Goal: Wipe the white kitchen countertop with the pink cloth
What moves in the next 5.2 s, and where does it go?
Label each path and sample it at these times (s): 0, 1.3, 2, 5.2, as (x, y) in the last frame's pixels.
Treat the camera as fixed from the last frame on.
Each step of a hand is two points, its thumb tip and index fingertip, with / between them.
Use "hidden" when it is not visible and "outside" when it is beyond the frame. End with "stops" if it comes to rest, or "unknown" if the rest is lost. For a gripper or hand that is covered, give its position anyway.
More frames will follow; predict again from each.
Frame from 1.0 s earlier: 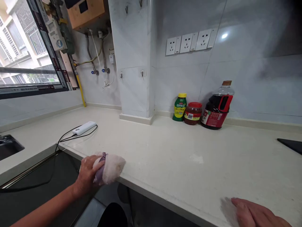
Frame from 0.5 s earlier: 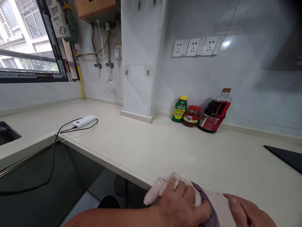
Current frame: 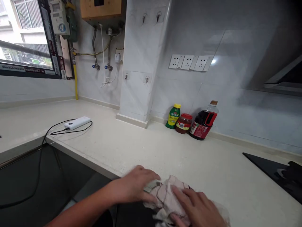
pink cloth with purple trim: (168, 199) (224, 211) (156, 185) (168, 140)
left hand: (158, 203)/(162, 181) (134, 162)/(133, 155) (129, 155)/(130, 152) unknown
right hand: (175, 210)/(174, 188) (219, 196)/(215, 188) (147, 184)/(146, 177) (163, 139)/(166, 136)

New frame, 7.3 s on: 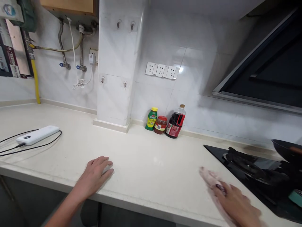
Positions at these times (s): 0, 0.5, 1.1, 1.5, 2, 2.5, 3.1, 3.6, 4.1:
pink cloth with purple trim: (138, 185) (117, 189) (204, 208) (178, 202) (136, 193) (157, 184) (172, 181) (129, 169) (171, 195)
left hand: (111, 170)/(112, 166) (110, 163)/(112, 163) (112, 169)/(112, 165) (112, 169)/(112, 164) (112, 168)/(112, 164) (112, 167)/(112, 165) (112, 170)/(112, 165) (112, 168)/(113, 166) (110, 168)/(111, 166)

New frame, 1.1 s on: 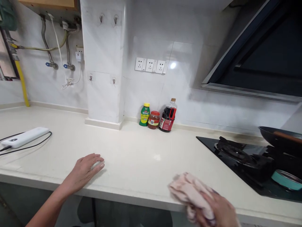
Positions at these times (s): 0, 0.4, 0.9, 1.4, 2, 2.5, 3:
pink cloth with purple trim: (193, 194) (168, 191) (125, 186) (145, 175) (162, 172) (119, 164) (161, 185)

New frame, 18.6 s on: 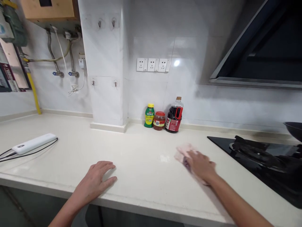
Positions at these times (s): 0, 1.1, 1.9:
pink cloth with purple trim: (190, 161) (192, 154) (154, 171)
right hand: (186, 160)/(189, 152) (185, 149)/(188, 144) (160, 179)/(156, 167)

